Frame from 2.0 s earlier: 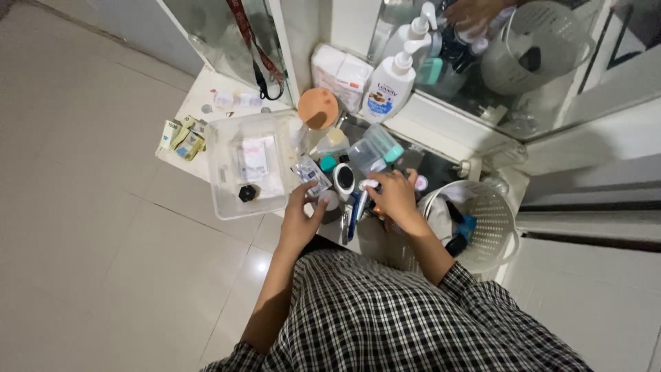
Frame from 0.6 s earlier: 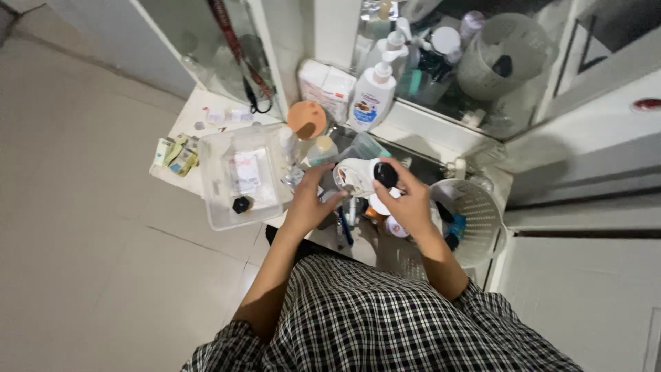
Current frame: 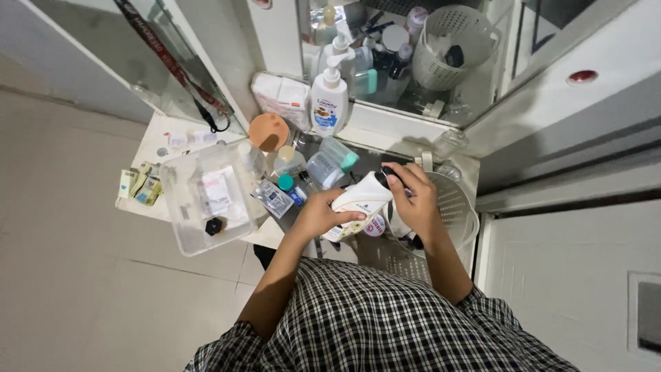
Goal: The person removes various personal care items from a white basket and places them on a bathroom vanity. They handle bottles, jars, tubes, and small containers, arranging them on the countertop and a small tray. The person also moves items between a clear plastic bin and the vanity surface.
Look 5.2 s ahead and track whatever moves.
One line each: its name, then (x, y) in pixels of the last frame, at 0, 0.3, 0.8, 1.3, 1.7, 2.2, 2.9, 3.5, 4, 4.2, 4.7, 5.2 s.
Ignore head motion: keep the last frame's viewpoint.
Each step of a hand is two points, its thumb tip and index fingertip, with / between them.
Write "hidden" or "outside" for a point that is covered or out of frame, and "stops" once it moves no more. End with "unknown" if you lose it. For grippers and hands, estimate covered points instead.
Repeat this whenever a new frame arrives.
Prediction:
white lotion bottle with black flip cap: (358, 200) (360, 212) (356, 213) (355, 217) (357, 213) (359, 215) (363, 196) (371, 192) (359, 198) (346, 193) (363, 155) (365, 118)
left hand: (365, 219)/(356, 198) (358, 232)/(352, 209) (353, 222)/(351, 201) (350, 218)/(351, 200) (352, 211)/(353, 193) (352, 214)/(355, 198) (359, 208)/(354, 190) (351, 217)/(343, 201) (341, 224)/(333, 208) (330, 216)/(322, 202) (336, 195)/(322, 167) (341, 190)/(335, 169)
right hand: (391, 175)/(385, 164) (389, 177)/(379, 189) (362, 222)/(365, 215) (350, 213)/(353, 194) (353, 208)/(357, 191) (354, 207)/(358, 195) (367, 206)/(390, 167) (384, 180)/(412, 155) (368, 190)/(404, 150) (358, 198)/(367, 179) (368, 167)/(381, 156) (363, 127)/(375, 114)

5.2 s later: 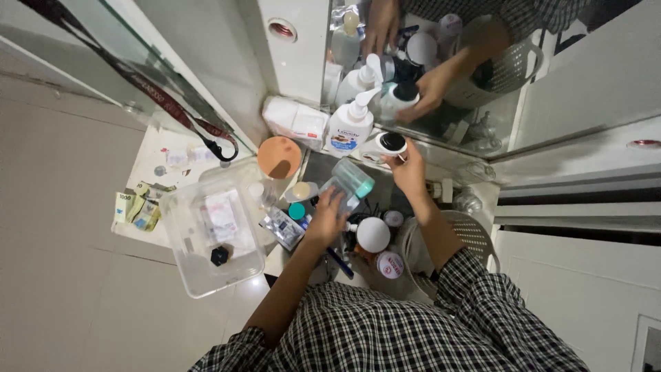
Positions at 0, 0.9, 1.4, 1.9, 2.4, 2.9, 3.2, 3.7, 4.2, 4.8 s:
clear bottle with cream cap: (301, 192) (301, 192) (301, 192) (301, 192) (297, 203) (342, 169) (342, 163) (342, 154) (334, 157) (334, 157)
rose water bottle with white cap and red label: (264, 193) (264, 193) (264, 193) (264, 193) (264, 193) (264, 193) (264, 193) (264, 193) (262, 199) (306, 212)
clear container with mint green lid: (353, 178) (353, 178) (353, 178) (343, 174) (330, 201) (344, 199) stops
left hand: (348, 214)/(343, 192) (317, 218)/(321, 211) (303, 202)/(300, 178) (294, 218)/(284, 201) (293, 218)/(287, 197) (315, 196)/(307, 173) (349, 213)/(344, 187) (338, 216)/(331, 195) (279, 200)/(232, 182) (290, 211)/(280, 197)
right hand: (378, 154)/(392, 141) (389, 165)/(417, 140) (395, 206)/(400, 192) (333, 205)/(336, 173) (335, 221)/(327, 200) (344, 184)/(357, 164) (345, 172)/(356, 155) (345, 163)/(355, 144) (338, 198)/(349, 167) (319, 255)/(329, 197)

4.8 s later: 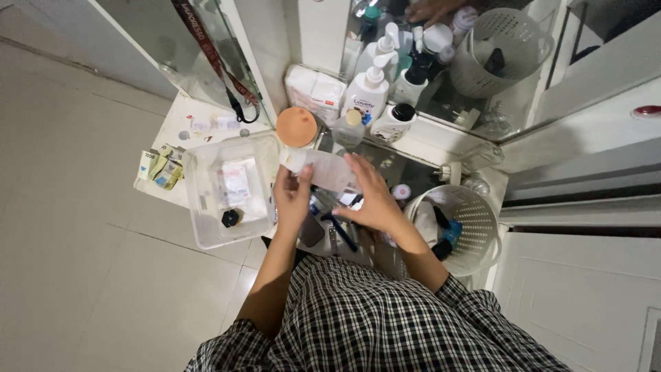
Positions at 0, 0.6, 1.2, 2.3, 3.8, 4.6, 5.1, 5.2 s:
rose water bottle with white cap and red label: (322, 169) (382, 157) (398, 172) (382, 139) (377, 133) stops
round jar with white lid: (381, 207) (381, 207) (381, 207) (381, 207) (376, 198) (322, 159) (298, 124) (300, 123)
left hand: (307, 169)/(297, 156) (345, 178)/(349, 167) (389, 194)/(378, 172) (358, 185)/(354, 160) (373, 211)/(371, 195) (275, 141)/(274, 142) (249, 100)/(273, 117) (252, 105)/(273, 123)
right hand: (332, 212)/(345, 154) (381, 185)/(375, 175) (400, 182)/(413, 154) (378, 143)/(395, 135) (412, 197)/(411, 183) (322, 163)/(329, 151) (297, 122)/(312, 122) (300, 120)/(314, 120)

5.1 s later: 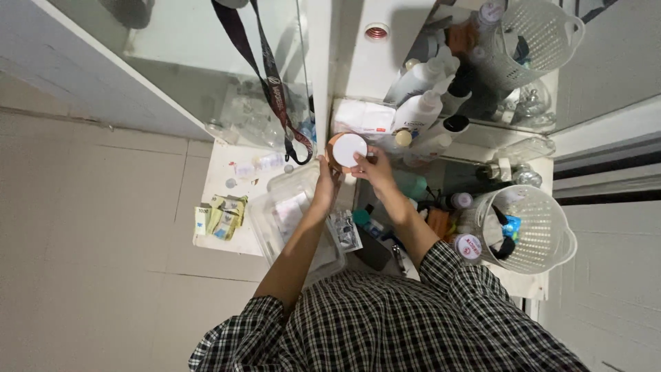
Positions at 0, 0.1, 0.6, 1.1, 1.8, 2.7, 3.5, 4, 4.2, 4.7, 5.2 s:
black cookie-shaped compact: hidden hidden hidden hidden (437, 213) (425, 215) (435, 217) (381, 194) (363, 168) (355, 150) (351, 145)
left hand: (319, 144)/(333, 151) (320, 146)/(331, 155) (312, 148)/(330, 154) (363, 177)/(340, 161) (416, 217)/(409, 192) (424, 221)/(416, 209) (433, 219)/(417, 207) (370, 199)/(360, 189) (353, 181)/(343, 163) (346, 167)/(330, 149) (355, 183)/(345, 167)
right hand: (355, 152)/(365, 148) (357, 149)/(367, 145) (354, 146)/(361, 140) (426, 190)/(431, 186) (516, 222)/(519, 212) (505, 235)/(500, 228) (492, 226)/(486, 218) (403, 203)/(405, 185) (382, 172)/(383, 163) (383, 154)/(384, 150) (392, 208)/(401, 189)

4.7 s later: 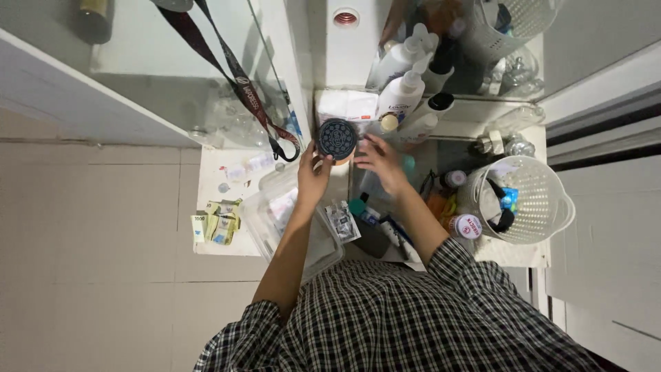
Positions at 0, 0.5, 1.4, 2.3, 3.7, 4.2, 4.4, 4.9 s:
clear baby bottle with white ring: (372, 183) (372, 183) (360, 199) (361, 206) (413, 174) (413, 169) (416, 168) (430, 163)
clear container with mint green lid: (406, 162) (406, 162) (387, 167) (404, 177) (451, 134) (450, 126) (450, 123) (453, 116)
left hand: (329, 156)/(311, 140) (338, 171)/(326, 157) (385, 214)/(356, 190) (403, 214)/(368, 199) (443, 184)/(417, 158) (442, 178)/(417, 153) (445, 177)/(421, 151) (445, 176)/(432, 146)
right hand: (364, 139)/(366, 135) (382, 193)/(389, 173) (396, 186)/(399, 158) (404, 198)/(410, 165) (456, 148)/(451, 120) (460, 142)/(456, 118) (460, 132)/(456, 116) (449, 171)/(447, 138)

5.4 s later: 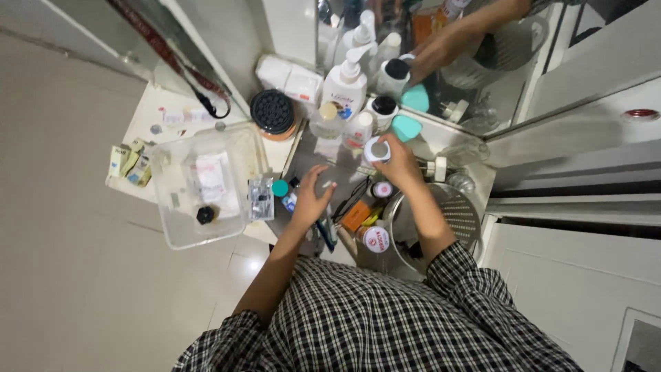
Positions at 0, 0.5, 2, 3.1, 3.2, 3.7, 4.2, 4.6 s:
small dark bottle with pink cap: (382, 190) (380, 193) (308, 144) (301, 136) stops
small glass perfume bottle with black cap: (296, 186) hidden hidden (298, 182) (305, 183) (316, 205) (307, 166) (299, 151)
left hand: (334, 184)/(328, 166) (318, 192)/(314, 178) (274, 169)/(277, 157) (281, 179)/(283, 165) (283, 181)/(284, 167) (316, 219)/(312, 203) (289, 210)/(284, 189) (265, 194)/(265, 176)
right hand: (375, 167)/(379, 144) (369, 198)/(373, 175) (286, 147)/(307, 138) (304, 196)/(313, 186) (304, 197)/(315, 185) (320, 210)/(327, 182) (313, 164)/(316, 150) (306, 152)/(310, 140)

